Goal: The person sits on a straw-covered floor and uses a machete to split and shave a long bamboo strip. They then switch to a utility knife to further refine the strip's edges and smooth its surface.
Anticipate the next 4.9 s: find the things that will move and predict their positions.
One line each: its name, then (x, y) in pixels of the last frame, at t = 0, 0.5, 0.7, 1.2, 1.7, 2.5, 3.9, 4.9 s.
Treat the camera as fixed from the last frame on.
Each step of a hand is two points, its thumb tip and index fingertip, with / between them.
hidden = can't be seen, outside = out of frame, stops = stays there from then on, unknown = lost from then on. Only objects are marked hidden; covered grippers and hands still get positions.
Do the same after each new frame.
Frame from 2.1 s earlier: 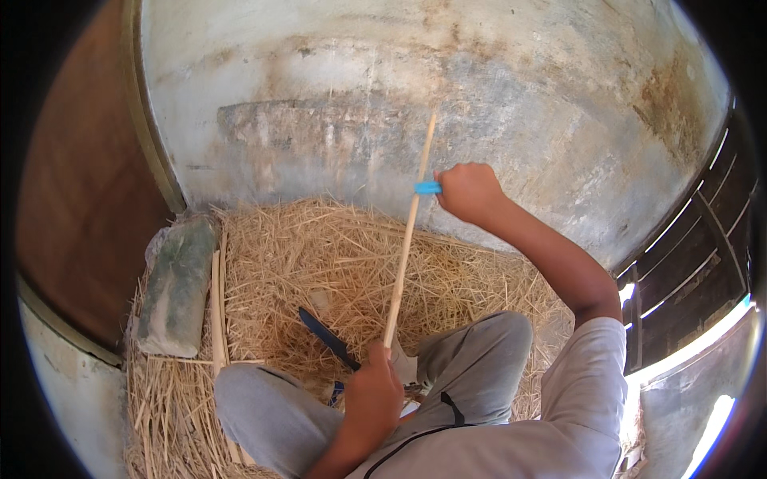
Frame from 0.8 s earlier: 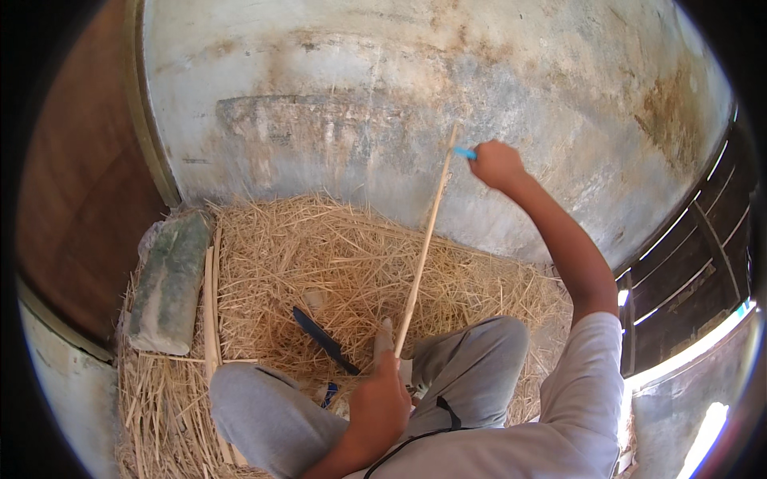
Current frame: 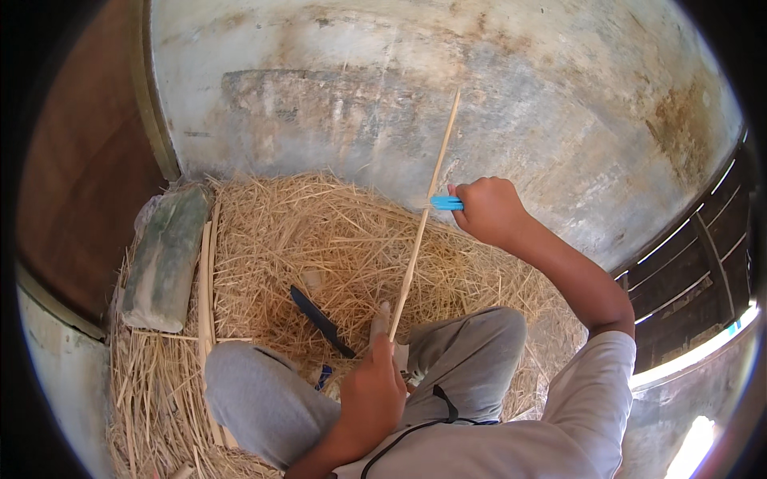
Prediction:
long flat bamboo strip: (409, 274) (394, 272) (414, 278) (379, 270) (388, 267) (397, 265) (385, 277) (369, 251)
blue utility knife: (452, 204) (436, 185) (466, 159) (413, 214) (434, 150) (445, 140) (410, 269) (399, 187)
left hand: (393, 356)/(389, 349) (385, 357)/(381, 349) (393, 357)/(388, 350) (375, 345)/(367, 333) (379, 354)/(370, 340) (384, 355)/(378, 348) (380, 344)/(373, 331) (365, 323)/(365, 327)
right hand: (458, 196)/(468, 202) (451, 180)/(458, 186) (465, 172)/(471, 180) (417, 200)/(434, 212) (438, 160)/(448, 168) (447, 147)/(456, 156) (405, 255)/(422, 271) (412, 170)/(423, 191)

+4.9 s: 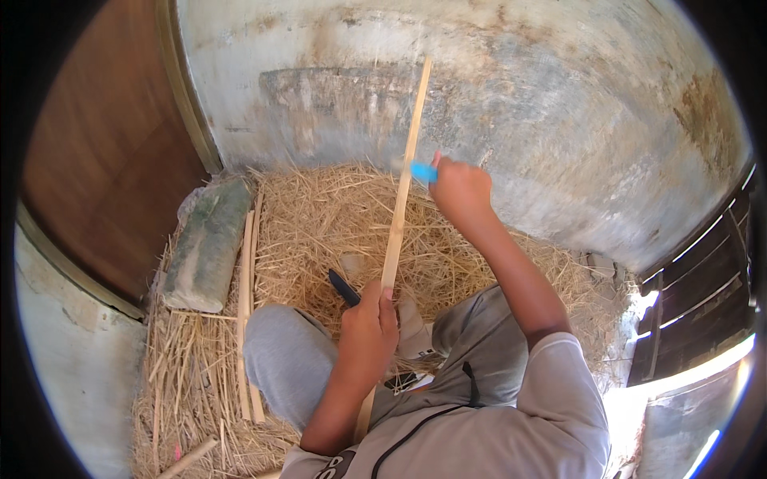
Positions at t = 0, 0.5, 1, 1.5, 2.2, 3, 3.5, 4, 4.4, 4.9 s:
long flat bamboo strip: (397, 231) (383, 204) (373, 143) (347, 179) (328, 179) (361, 157) (353, 166) (347, 163) (367, 168) (363, 166)
blue utility knife: (428, 174) (414, 132) (407, 157) (370, 173) (384, 132) (372, 169) (362, 175) (355, 177) (377, 178) (376, 172)
left hand: (391, 298)/(392, 303) (378, 258)/(386, 262) (385, 195)/(385, 216) (364, 236)/(354, 252) (349, 235)/(344, 244) (365, 235)/(379, 254) (393, 306)/(384, 319) (387, 305)/(379, 313) (379, 308)/(370, 311) (372, 194)/(377, 202)
right hand: (439, 157)/(451, 178) (403, 128)/(398, 148) (384, 151)/(397, 168) (355, 165)/(361, 172) (358, 124)/(371, 146) (344, 166)/(353, 184) (341, 174)/(356, 190) (335, 175)/(350, 191) (352, 176)/(367, 195) (346, 169)/(354, 186)

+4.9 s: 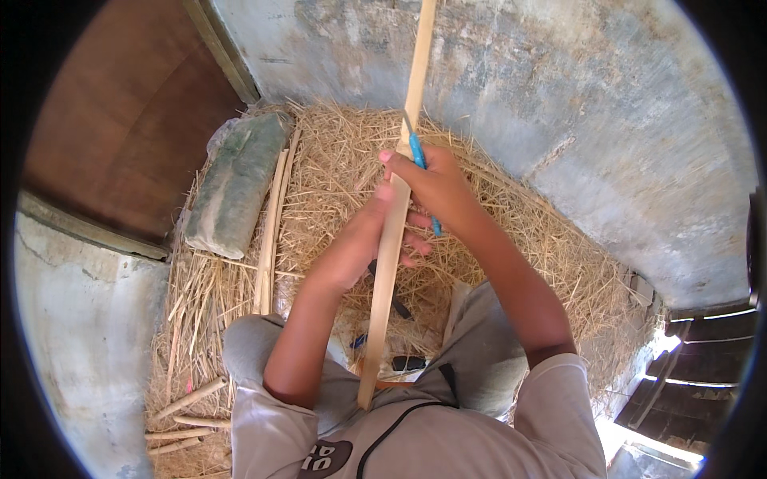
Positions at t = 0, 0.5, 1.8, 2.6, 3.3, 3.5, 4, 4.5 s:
long flat bamboo strip: (404, 153) (366, 174) (372, 183) (375, 185) (249, 154) (176, 218) (263, 269) (320, 231)
blue utility knife: (421, 165) (412, 181) (408, 155) (411, 171) (404, 227) (382, 246) (413, 201) (458, 168)
left hand: (409, 199)/(417, 200) (388, 236)/(380, 241) (386, 262)/(378, 265) (388, 264)/(386, 265) (275, 216)/(290, 223) (238, 226)/(244, 218) (312, 231)/(325, 226) (339, 269)/(305, 235)
right hand: (378, 159)/(388, 179) (385, 186)/(398, 194) (397, 159)/(412, 169) (401, 179)/(416, 191) (364, 227)/(365, 223) (344, 256)/(347, 219) (382, 180)/(398, 174) (436, 138)/(436, 147)

